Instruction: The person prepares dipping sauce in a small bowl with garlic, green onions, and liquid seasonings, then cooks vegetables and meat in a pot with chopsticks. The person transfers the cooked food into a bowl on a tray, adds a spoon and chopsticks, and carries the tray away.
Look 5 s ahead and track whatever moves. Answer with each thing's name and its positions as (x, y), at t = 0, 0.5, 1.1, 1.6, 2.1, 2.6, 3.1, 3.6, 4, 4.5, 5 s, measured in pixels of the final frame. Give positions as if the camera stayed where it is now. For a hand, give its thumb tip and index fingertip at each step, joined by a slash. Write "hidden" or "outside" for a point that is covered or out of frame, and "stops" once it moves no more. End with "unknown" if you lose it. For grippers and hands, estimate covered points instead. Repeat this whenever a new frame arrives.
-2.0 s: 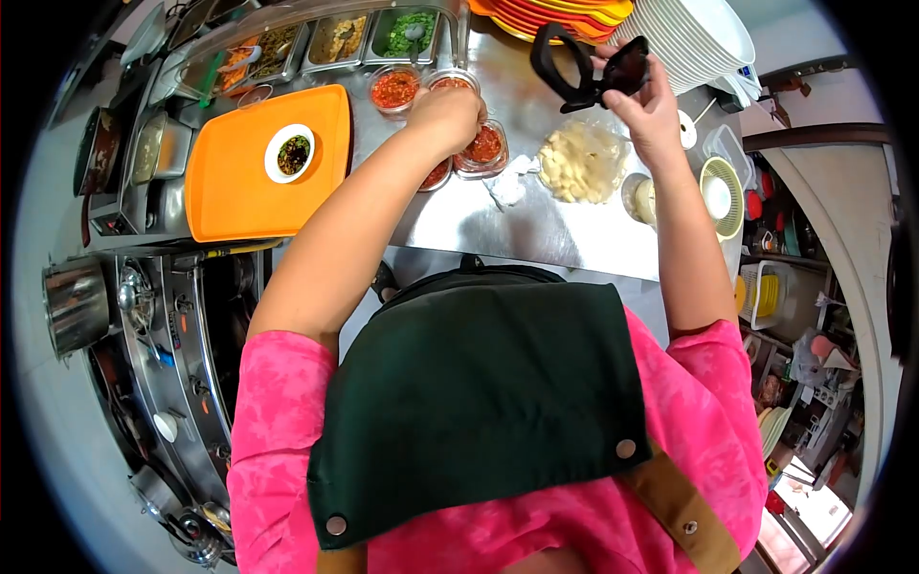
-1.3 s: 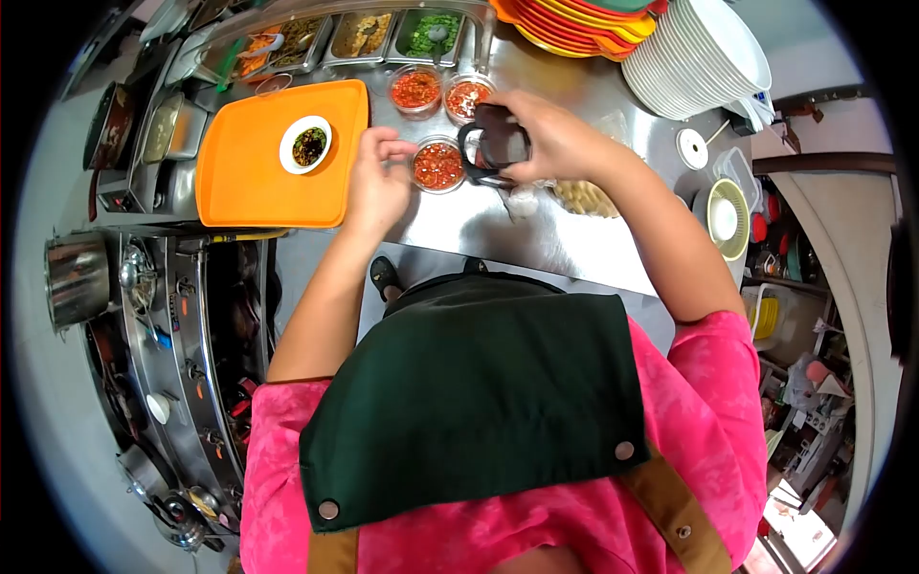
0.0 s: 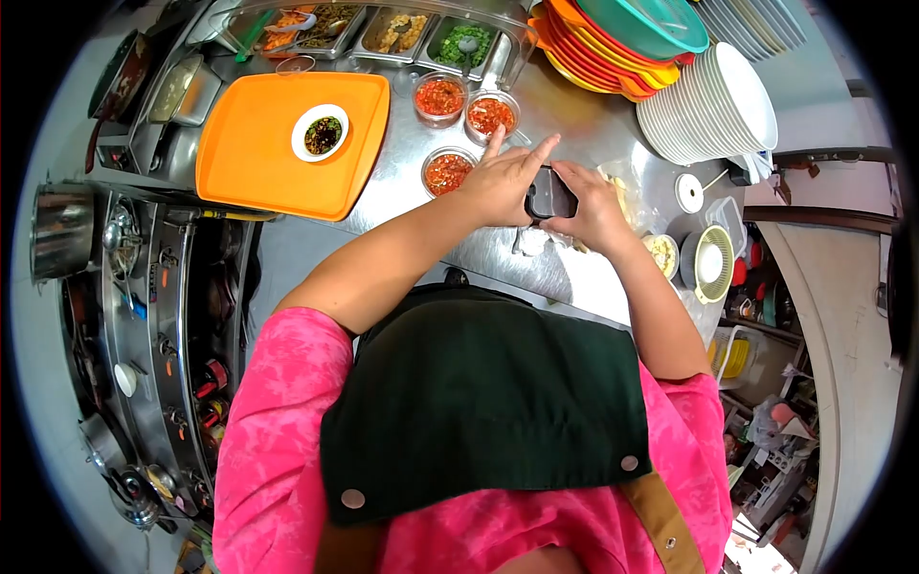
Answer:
black square jar lid: (551, 192) (561, 186) (571, 189) stops
clear round plastic lid: (294, 66) (294, 66) (294, 66) (292, 69) (276, 76) (389, 172) (427, 205) (461, 176) (460, 177) (457, 175) (463, 183)
small clear plastic spoon: hidden hidden (478, 170) (486, 179) (477, 183) hidden hidden hidden (491, 189) stops
left hand: (536, 220)/(554, 138) (527, 193)/(547, 152) (286, 69)/(287, 76) (277, 76)/(277, 81) (261, 84)/(264, 82) (366, 165)/(369, 161) (423, 221)/(426, 197) (452, 173)/(463, 166) (451, 181)/(463, 175) (449, 176)/(451, 171) (457, 186)/(467, 180)
right hand: (552, 223)/(555, 166) (551, 215)/(581, 165) (480, 168)/(483, 163) (485, 183)/(497, 173) (479, 185)/(479, 183) (442, 180)/(415, 187) (437, 221)/(448, 219) (489, 229)/(491, 227) (489, 221)/(495, 217) (492, 208)/(505, 201) (503, 199)/(508, 191)

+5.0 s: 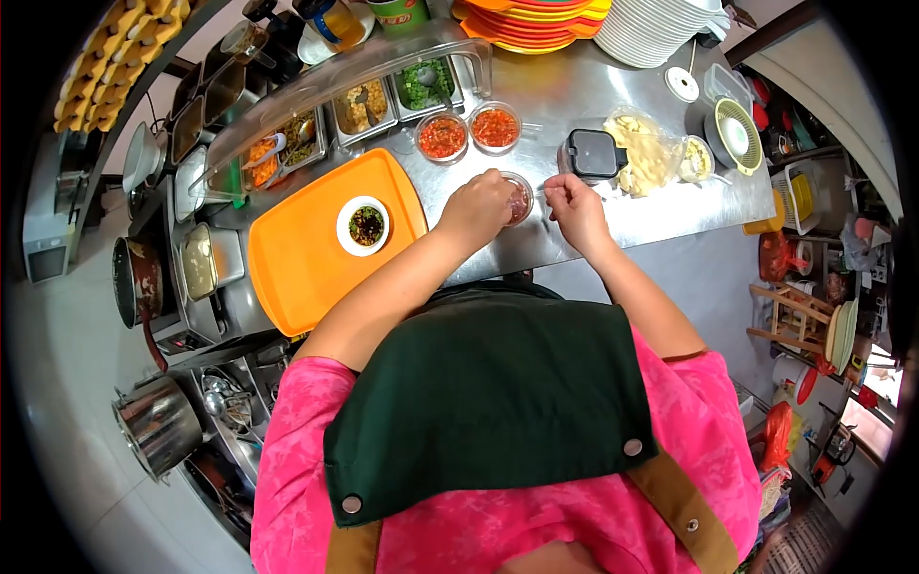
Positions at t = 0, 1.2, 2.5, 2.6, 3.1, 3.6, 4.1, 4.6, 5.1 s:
clear round plastic lid: hidden (372, 150) (389, 144) (389, 143) (450, 141) stops
clear round plastic lid: hidden hidden hidden hidden hidden hidden (351, 151) (341, 159) (434, 123)
small clear plastic spoon: (528, 126) (483, 119) (506, 125) (515, 121) (532, 130) stops
orange serving tray: (337, 241) (337, 241) (337, 241) (337, 241) (337, 241) (337, 241) (338, 244) (357, 246) (354, 236)
left hand: (507, 205)/(511, 194) (372, 151)/(373, 145) (391, 144)/(389, 134) (391, 143)/(389, 133) (454, 136)/(451, 128) (358, 149)/(354, 146) (353, 150)/(341, 152) (338, 161)/(328, 160) (437, 130)/(433, 115)
right hand: (548, 192)/(548, 183) (462, 126)/(467, 123) (489, 124)/(492, 115) (502, 123)/(504, 116) (534, 146)/(535, 135) (546, 149)/(546, 137) (440, 272)/(417, 253) (458, 276)/(438, 258) (458, 272)/(436, 244)

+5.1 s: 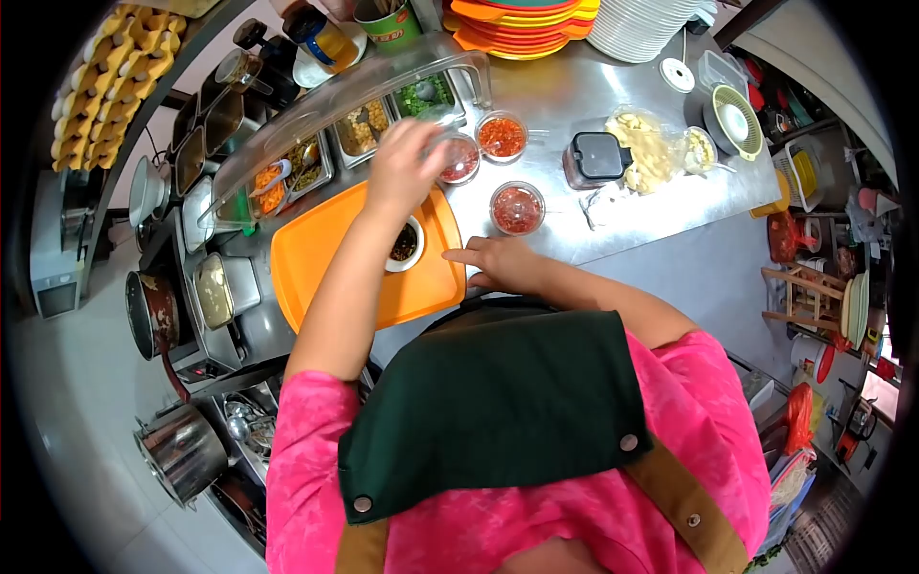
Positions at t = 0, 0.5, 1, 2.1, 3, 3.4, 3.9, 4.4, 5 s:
clear round plastic lid: (438, 139) (505, 137) stops
long metal seasoning spoon: hidden hidden hidden (223, 313) (135, 323) (223, 306) (233, 303) stops
slender metal seasoning spoon: hidden hidden hidden (173, 275) (173, 275) (173, 275) (175, 262) (181, 250) (143, 274)
left hand: (442, 147)/(437, 132) (507, 129)/(513, 120) (506, 131)/(509, 122) (234, 405)/(238, 406) (240, 415)/(240, 414) (237, 407)/(238, 407) stops
right hand: (475, 286)/(451, 259) (540, 278)/(531, 248) (529, 267)/(519, 237) (221, 304)/(225, 306) (141, 330)/(139, 327) (225, 306)/(230, 303) (197, 266)/(194, 254) (196, 243)/(196, 236) (157, 263)/(158, 255)

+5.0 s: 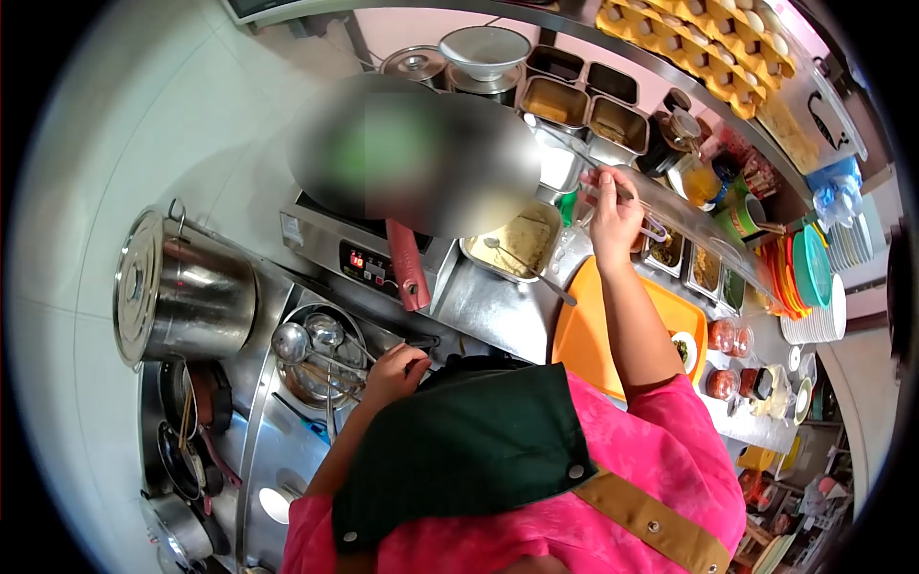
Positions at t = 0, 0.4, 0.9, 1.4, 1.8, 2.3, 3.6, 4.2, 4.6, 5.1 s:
slender metal seasoning spoon: (574, 152) (478, 123) (508, 120) (554, 172) stops
large white bowl with blue rim: hidden hidden hidden (864, 237) (864, 237) (867, 239) hidden (638, 329) (635, 318) (635, 318)
pair of wooden chopsticks: hidden hidden hidden hidden hidden hidden hidden (326, 371) (320, 404) (412, 118)
left hand: (429, 363)/(424, 360) (423, 370)/(417, 366) (417, 380)/(413, 376) (467, 383)/(470, 378) (563, 390)/(569, 385) (665, 353)/(661, 352) (515, 430)/(514, 426) (342, 366)/(327, 375) (333, 418)/(336, 412) (407, 258)/(378, 233)
right hand: (605, 176)/(600, 167) (486, 128)/(480, 122) (533, 129)/(522, 122) (581, 224)/(598, 204) (820, 327)/(818, 327) (871, 258)/(865, 260) (886, 328)/(879, 314) (660, 372)/(652, 377) (592, 393)/(611, 395) (401, 119)/(404, 115)

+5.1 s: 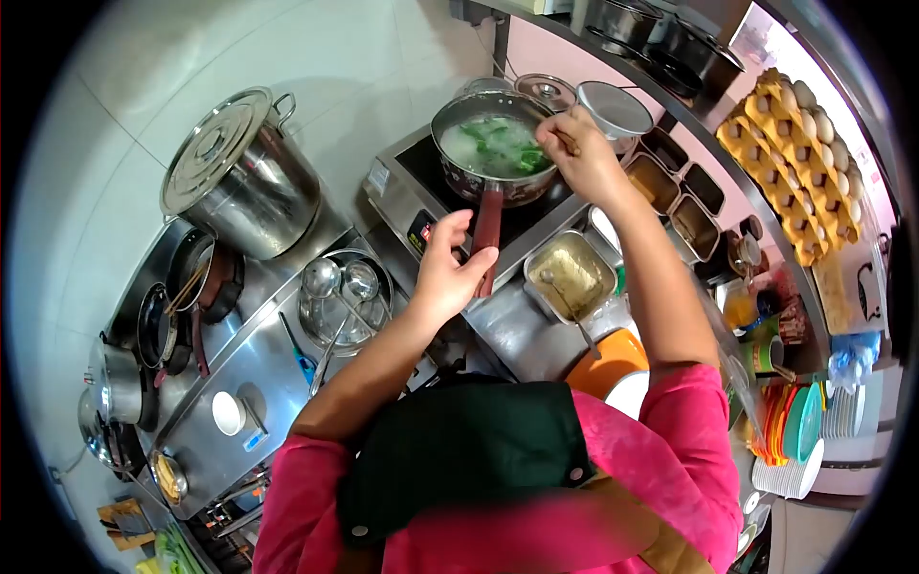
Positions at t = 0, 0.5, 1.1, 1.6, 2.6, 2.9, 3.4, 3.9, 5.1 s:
pair of wooden chopsticks: (553, 139) (519, 122) (520, 139) (550, 122) (541, 128) (597, 147) (677, 319) (665, 417) (671, 460)
worn red saucepan with long handle: (497, 146) (497, 143) (494, 142) (487, 139) (496, 145) (507, 148) (578, 244) (647, 393) (650, 374)
left hand: (490, 251)/(475, 217) (477, 238)/(489, 240) (478, 248)/(482, 239) (472, 265)/(478, 250) (448, 227)/(461, 234) (491, 222)/(501, 224) (498, 380)/(517, 369) (546, 491)/(556, 473) (568, 482)/(573, 460)
right hand: (544, 135)/(547, 134) (518, 118)/(521, 117) (520, 132)/(519, 131) (558, 88)/(557, 110) (539, 104)/(545, 114) (622, 122)/(608, 127) (711, 315)/(704, 300) (696, 430)/(680, 421) (687, 460)/(678, 455)

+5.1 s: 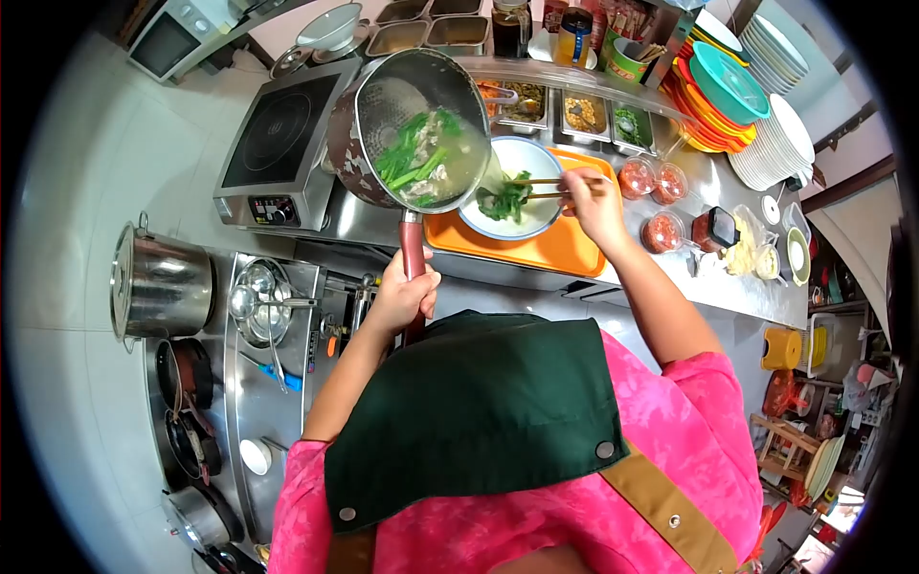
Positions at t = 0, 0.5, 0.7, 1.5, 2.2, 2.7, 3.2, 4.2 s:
pair of wooden chopsticks: (557, 188) (437, 138) (442, 137) (548, 131) (604, 192) (579, 154) (543, 159) (546, 132)
worn red saucepan with long handle: (412, 132) (425, 128) (425, 130) (459, 132) (473, 128) (441, 116) (454, 117) (431, 108)
left hand: (436, 277)/(431, 256) (441, 279)/(435, 256) (441, 280)/(434, 256) (454, 283)/(446, 259) (446, 278)/(433, 248) (443, 275)/(434, 248) (451, 275)/(442, 247) (437, 278)/(436, 252)
right hand: (571, 173)/(563, 179) (424, 115)/(428, 123) (423, 115)/(436, 122) (560, 106)/(544, 108) (613, 176)/(608, 183) (601, 139)/(588, 134) (572, 138)/(558, 145) (586, 113)/(559, 108)

